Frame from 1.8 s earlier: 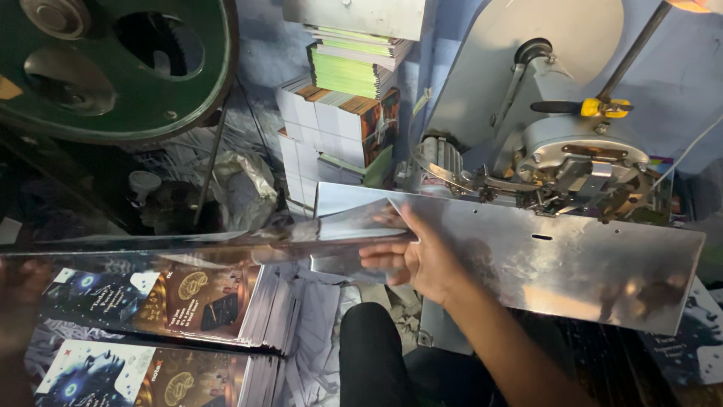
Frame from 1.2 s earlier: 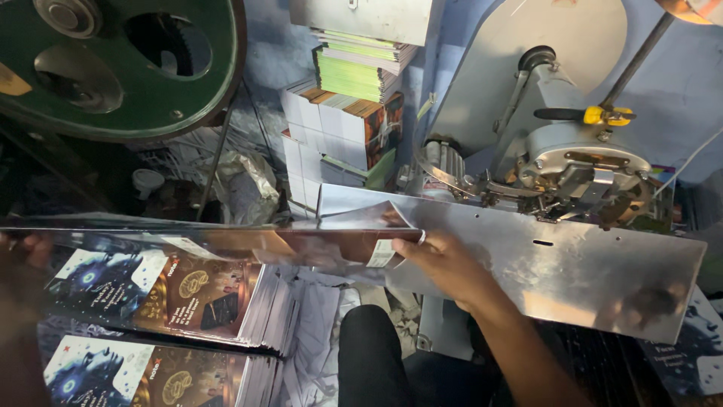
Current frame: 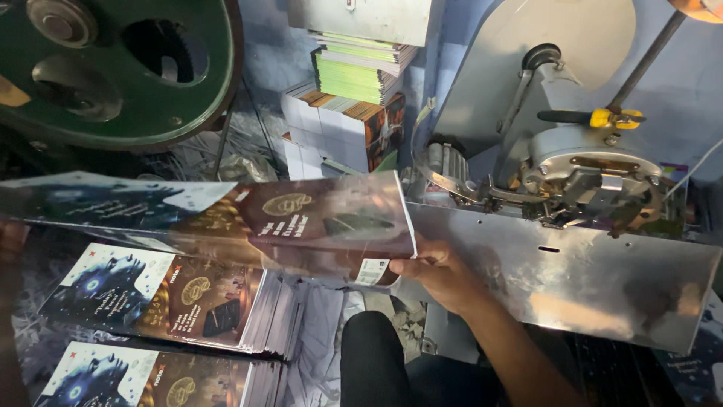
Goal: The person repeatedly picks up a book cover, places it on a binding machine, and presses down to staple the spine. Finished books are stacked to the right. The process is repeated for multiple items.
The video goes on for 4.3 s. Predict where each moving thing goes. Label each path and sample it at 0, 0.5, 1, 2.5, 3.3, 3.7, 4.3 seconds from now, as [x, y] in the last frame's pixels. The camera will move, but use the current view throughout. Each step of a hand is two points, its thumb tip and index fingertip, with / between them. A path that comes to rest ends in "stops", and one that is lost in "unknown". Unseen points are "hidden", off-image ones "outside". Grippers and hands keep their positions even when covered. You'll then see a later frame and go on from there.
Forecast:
long glossy blue and brown notebook: [220, 220] [247, 215] [305, 231] [413, 253] [423, 261] [428, 260] [472, 267]
left hand: [28, 211]/[39, 214] [69, 167]/[68, 161] [183, 173]/[179, 173] [290, 199]/[290, 197] [296, 205]/[294, 202] [301, 209]/[287, 211] [344, 212]/[339, 189]
right hand: [398, 268]/[385, 260] [410, 232]/[398, 231] [444, 221]/[440, 228] [566, 244]/[593, 257] [580, 249]/[598, 226] [588, 253]/[604, 230] [623, 256]/[639, 232]

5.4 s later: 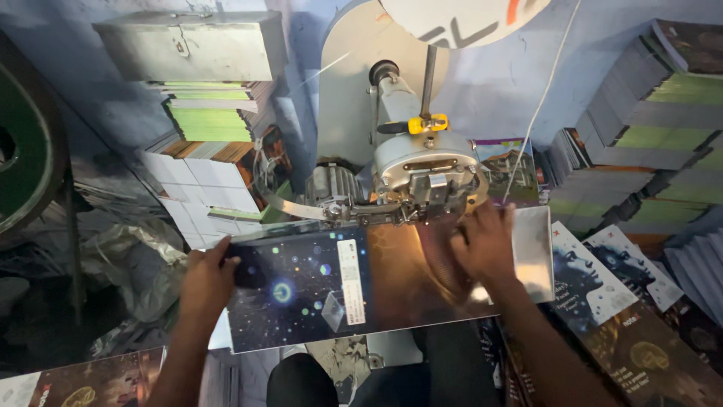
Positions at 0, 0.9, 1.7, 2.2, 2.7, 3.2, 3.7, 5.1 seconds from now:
long glossy blue and brown notebook: [368, 277] [399, 269] [431, 270] [442, 265] [444, 265] [475, 263] [490, 262] [525, 256]
left hand: [238, 258]/[230, 235] [265, 252]/[254, 229] [299, 265]/[292, 246] [315, 263]/[312, 243] [316, 264]/[314, 243] [348, 265]/[347, 241] [363, 272]/[358, 239] [382, 285]/[390, 252]
right hand: [455, 236]/[462, 216] [454, 234]/[463, 220] [434, 237]/[443, 211] [449, 234]/[458, 209] [447, 232]/[460, 210] [437, 231]/[447, 207] [450, 229]/[463, 211] [447, 229]/[464, 219]

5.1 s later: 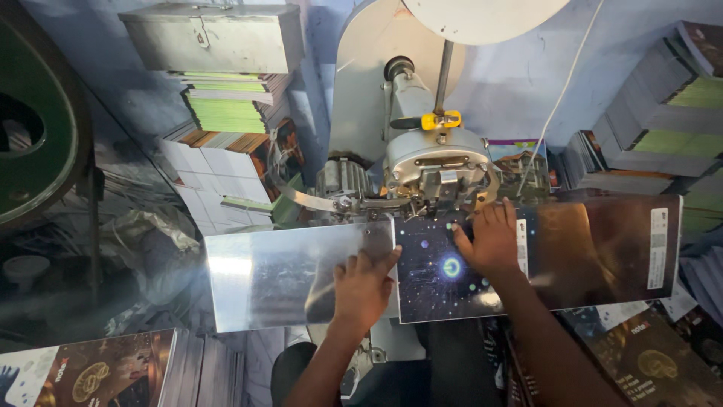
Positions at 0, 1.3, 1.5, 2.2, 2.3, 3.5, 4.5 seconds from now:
long glossy blue and brown notebook: [533, 258] [545, 258] [550, 259] [627, 270] [636, 268] [670, 318] [625, 305]
left hand: [389, 281]/[398, 249] [397, 287]/[408, 250] [399, 291]/[408, 251] [404, 297]/[409, 250] [403, 297]/[409, 251] [410, 298]/[416, 250] [383, 285]/[376, 276]
right hand: [455, 228]/[473, 219] [525, 246]/[508, 200] [541, 243]/[522, 200] [613, 245]/[612, 221] [635, 253]/[638, 231] [636, 315]/[639, 289] [437, 258]/[434, 239]

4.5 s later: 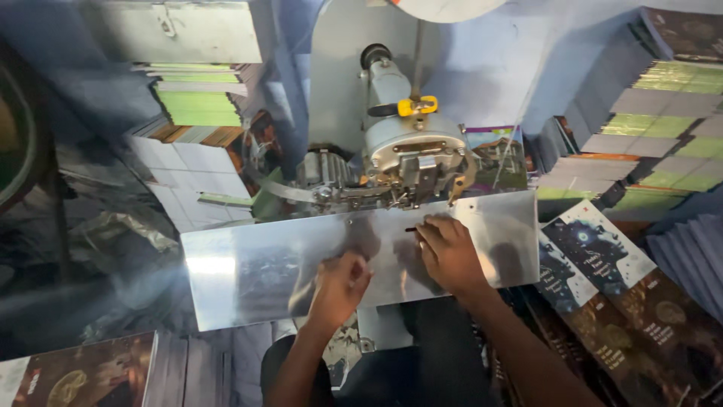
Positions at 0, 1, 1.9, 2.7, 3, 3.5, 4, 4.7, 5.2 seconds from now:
long glossy blue and brown notebook: [40, 379] [40, 379] [40, 379] [40, 379] [40, 379] [40, 379] outside outside outside
left hand: [370, 275]/[362, 265] [294, 255]/[286, 257] outside unknown
right hand: [421, 245]/[417, 226] [338, 251]/[322, 230] [284, 262]/[268, 240] [273, 260]/[257, 239] [258, 258]/[238, 236] [249, 260]/[228, 234] [247, 263]/[228, 236] stops

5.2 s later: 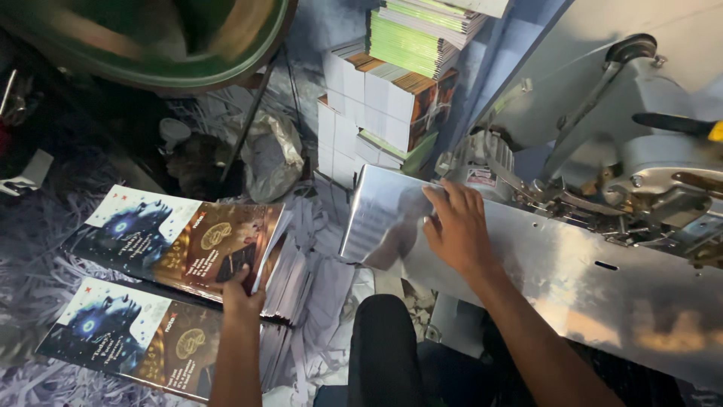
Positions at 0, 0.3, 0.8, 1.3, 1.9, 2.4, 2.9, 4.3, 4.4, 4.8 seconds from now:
long glossy blue and brown notebook: [179, 243] [191, 243] [245, 268] [271, 272] [275, 278] [284, 277] [285, 271] [337, 242] [334, 242] [318, 243]
left hand: [246, 265]/[247, 260] [286, 296]/[271, 275] [328, 295]/[331, 284] [329, 290]/[335, 299] [346, 221]/[350, 198] [342, 218]/[342, 209] [347, 220]/[348, 207] [181, 210]/[182, 222] [171, 222]/[181, 235] [103, 236]/[113, 215]
right hand: [427, 219]/[428, 188] [367, 240]/[375, 209] [322, 258]/[325, 240] [371, 242]/[369, 209] [371, 245]/[373, 221] [376, 267]/[380, 244] [381, 273]/[383, 257] [476, 275]/[471, 259] [474, 273]/[470, 258] [464, 259]/[454, 252]

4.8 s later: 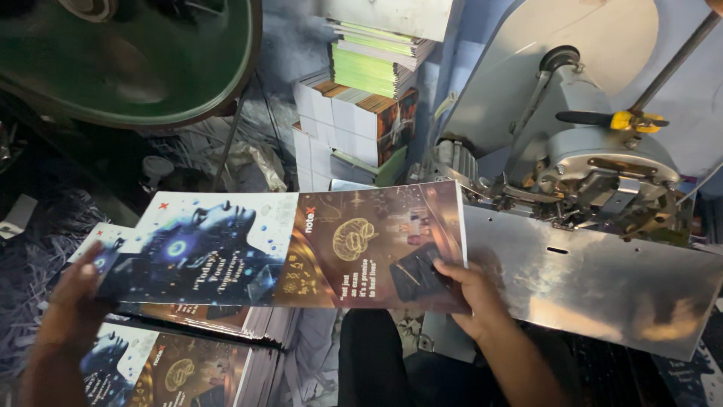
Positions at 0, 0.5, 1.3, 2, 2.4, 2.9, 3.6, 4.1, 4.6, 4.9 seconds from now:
long glossy blue and brown notebook: [288, 251] [265, 250] [259, 247] [240, 250] [239, 204] [291, 194] [320, 219] [341, 230] [388, 243] [412, 248]
left hand: [89, 272]/[98, 251] [67, 269]/[65, 254] [49, 222]/[28, 203] [31, 219]/[44, 220] [50, 171]/[48, 158] [158, 118]/[145, 93] [215, 152]/[212, 134] [241, 169]/[242, 157] [283, 184]/[281, 170] [305, 187]/[304, 172]
right hand: [439, 263]/[430, 257] [443, 254]/[422, 244] [469, 249]/[461, 269] [455, 257]/[456, 273] [419, 241]/[406, 239] [454, 221]/[436, 215] [459, 237]/[460, 225] [470, 246]/[487, 275] [526, 254]/[544, 280] [551, 260]/[568, 284]

